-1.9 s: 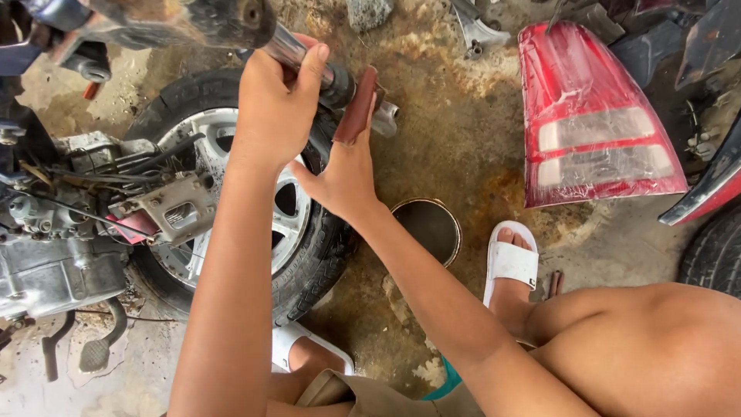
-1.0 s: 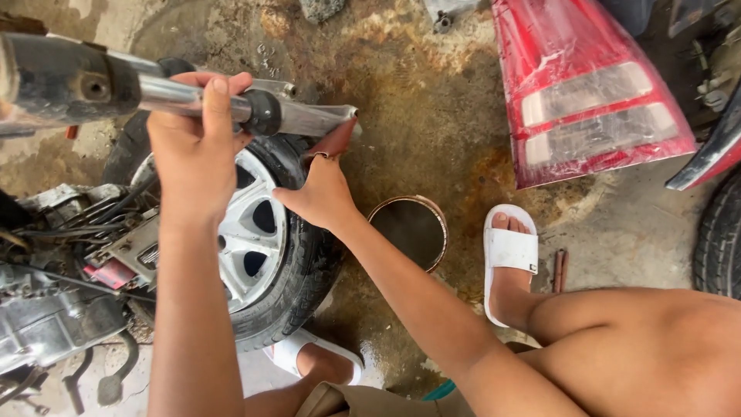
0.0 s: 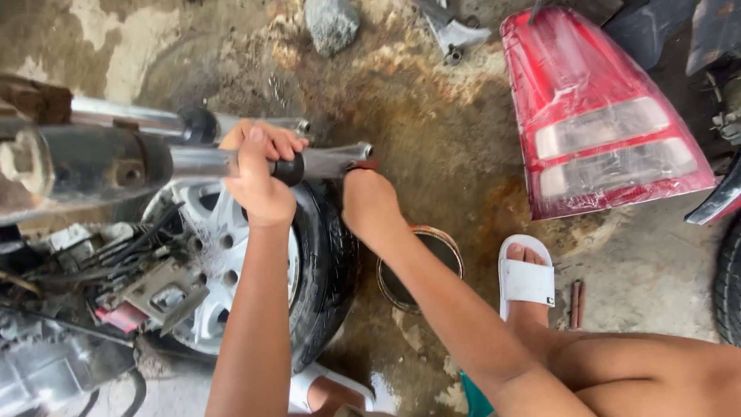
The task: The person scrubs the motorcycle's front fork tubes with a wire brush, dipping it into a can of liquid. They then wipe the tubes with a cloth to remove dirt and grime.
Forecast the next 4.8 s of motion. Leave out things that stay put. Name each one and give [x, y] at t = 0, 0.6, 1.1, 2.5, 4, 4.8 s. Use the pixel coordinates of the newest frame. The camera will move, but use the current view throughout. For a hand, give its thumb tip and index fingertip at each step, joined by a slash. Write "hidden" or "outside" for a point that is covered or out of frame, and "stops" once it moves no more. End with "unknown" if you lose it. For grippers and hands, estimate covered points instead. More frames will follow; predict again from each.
folded reddish-brown sandpaper: [361, 167] [379, 183] [343, 179] [341, 181] [353, 179] [395, 231]
right hand: [357, 198]/[357, 197] [383, 177]/[379, 174] [351, 150]/[347, 182] [358, 150]/[338, 186] [371, 145]/[349, 181] [374, 242]/[395, 224]

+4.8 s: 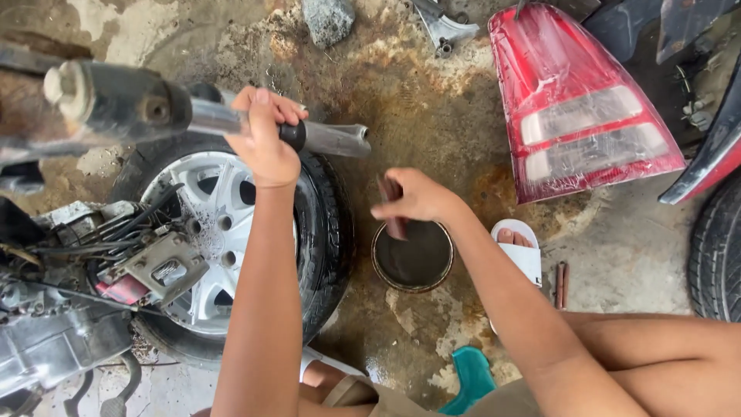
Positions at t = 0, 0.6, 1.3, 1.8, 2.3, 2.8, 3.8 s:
folded reddish-brown sandpaper: [391, 206] [397, 197] [355, 165] [338, 180] [352, 174] [330, 152] [364, 151]
motorcycle front fork: [214, 117] [217, 115] [217, 142] [217, 156] [213, 159] [215, 154] [219, 144]
left hand: [256, 90]/[276, 125] [262, 90]/[284, 118] [282, 116]/[289, 143] [282, 129]/[296, 157] [280, 134]/[292, 122] [286, 127]/[294, 115] [285, 122]/[296, 109]
right hand: [372, 216]/[391, 200] [410, 200]/[391, 193] [352, 172]/[340, 147] [336, 192]/[327, 159] [351, 197]/[349, 164] [321, 195]/[319, 159] [351, 177]/[351, 148]

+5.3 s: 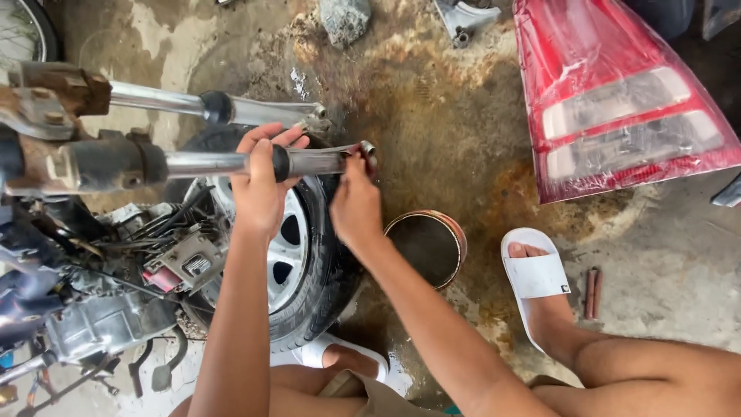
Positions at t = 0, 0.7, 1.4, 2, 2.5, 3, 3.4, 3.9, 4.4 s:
folded reddish-brown sandpaper: [360, 158] [349, 165] [304, 179] [360, 171] [341, 173] [302, 176] [324, 174] [304, 181] [311, 184]
left hand: [263, 140]/[280, 130] [261, 145]/[275, 132] [260, 157]/[272, 141] [261, 151]/[274, 137] [260, 152]/[273, 138] [261, 150]/[275, 138] [261, 154]/[275, 142] stops
right hand: [348, 183]/[346, 156] [350, 187]/[347, 159] [315, 192]/[297, 171] [366, 178]/[355, 163] [340, 173]/[331, 163] [311, 179]/[295, 165] [327, 174]/[316, 165] [310, 180]/[294, 171] [319, 185]/[305, 170]

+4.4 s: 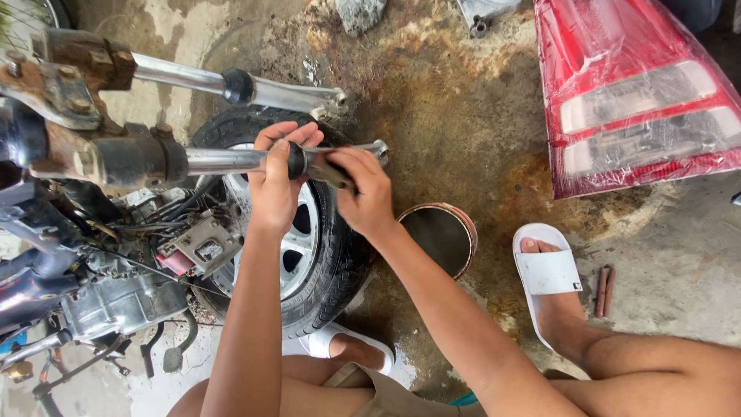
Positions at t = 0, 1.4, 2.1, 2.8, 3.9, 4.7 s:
folded reddish-brown sandpaper: [330, 171] [368, 167] [334, 174] [372, 170] [412, 240] [366, 134]
motorcycle front fork: [219, 161] [224, 161] [226, 159] [223, 160] [224, 150] [256, 115]
left hand: [280, 142]/[293, 129] [283, 142]/[294, 129] [283, 140]/[293, 127] [284, 140]/[294, 128] [280, 135]/[288, 123] [299, 113]/[324, 121]
right hand: [337, 173]/[324, 158] [367, 173]/[362, 159] [334, 166]/[317, 159] [373, 173]/[365, 159] [427, 250]/[427, 249] [371, 146]/[353, 132]

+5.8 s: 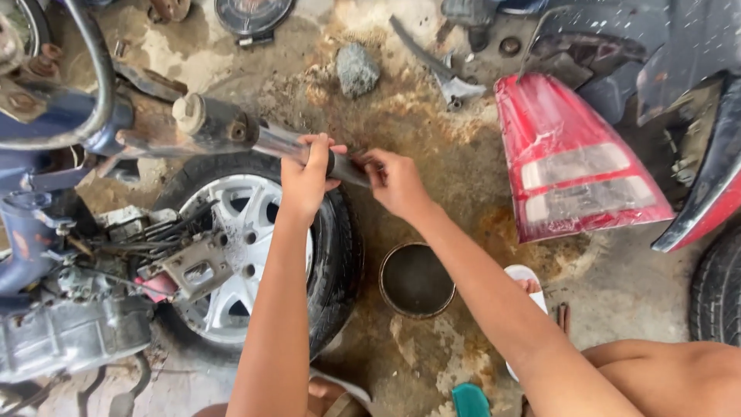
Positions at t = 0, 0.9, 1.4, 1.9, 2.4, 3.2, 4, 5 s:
folded reddish-brown sandpaper: [368, 166] [371, 165] [357, 170] [379, 171] [379, 165] [382, 240] [337, 185] [361, 189]
motorcycle front fork: [273, 141] [270, 141] [266, 144] [268, 145] [268, 145] [250, 188] [271, 161] [272, 163]
left hand: [322, 134]/[335, 143] [322, 131]/[332, 143] [318, 132]/[327, 143] [321, 132]/[332, 146] [323, 140]/[329, 145] [312, 184]/[316, 182] [325, 158]/[329, 160] [325, 159]/[331, 160]
right hand: [368, 167]/[359, 164] [372, 167]/[365, 162] [361, 175]/[351, 168] [383, 177]/[378, 170] [382, 174]/[378, 167] [398, 251]/[393, 252] [343, 195]/[341, 197] [362, 191]/[351, 188]

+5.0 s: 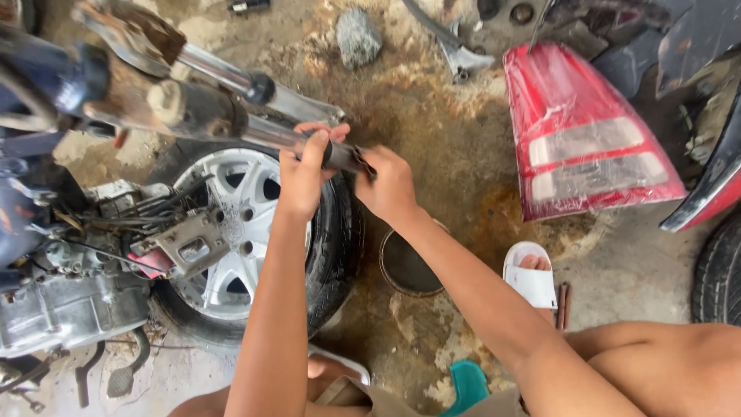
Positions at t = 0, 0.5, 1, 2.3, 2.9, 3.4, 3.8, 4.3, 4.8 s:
folded reddish-brown sandpaper: [364, 163] [346, 161] [348, 172] [361, 197] [342, 193] [342, 191] [358, 191] [350, 190] [365, 173]
motorcycle front fork: [269, 133] [261, 133] [255, 142] [243, 171] [243, 173] [245, 174] [244, 170] [248, 170] [265, 141]
left hand: [325, 130]/[331, 132] [324, 130]/[328, 132] [316, 140]/[321, 137] [306, 169]/[312, 163] [307, 169]/[311, 164] [307, 172]/[312, 167] [306, 170]/[310, 164] [311, 169]/[314, 168] [323, 140]/[331, 148]
right hand: [364, 166]/[353, 163] [340, 165]/[340, 161] [347, 167]/[333, 168] [363, 206]/[359, 204] [349, 201]/[339, 194] [349, 199]/[339, 195] [364, 196]/[354, 190] [355, 195]/[345, 192] [366, 172]/[361, 170]

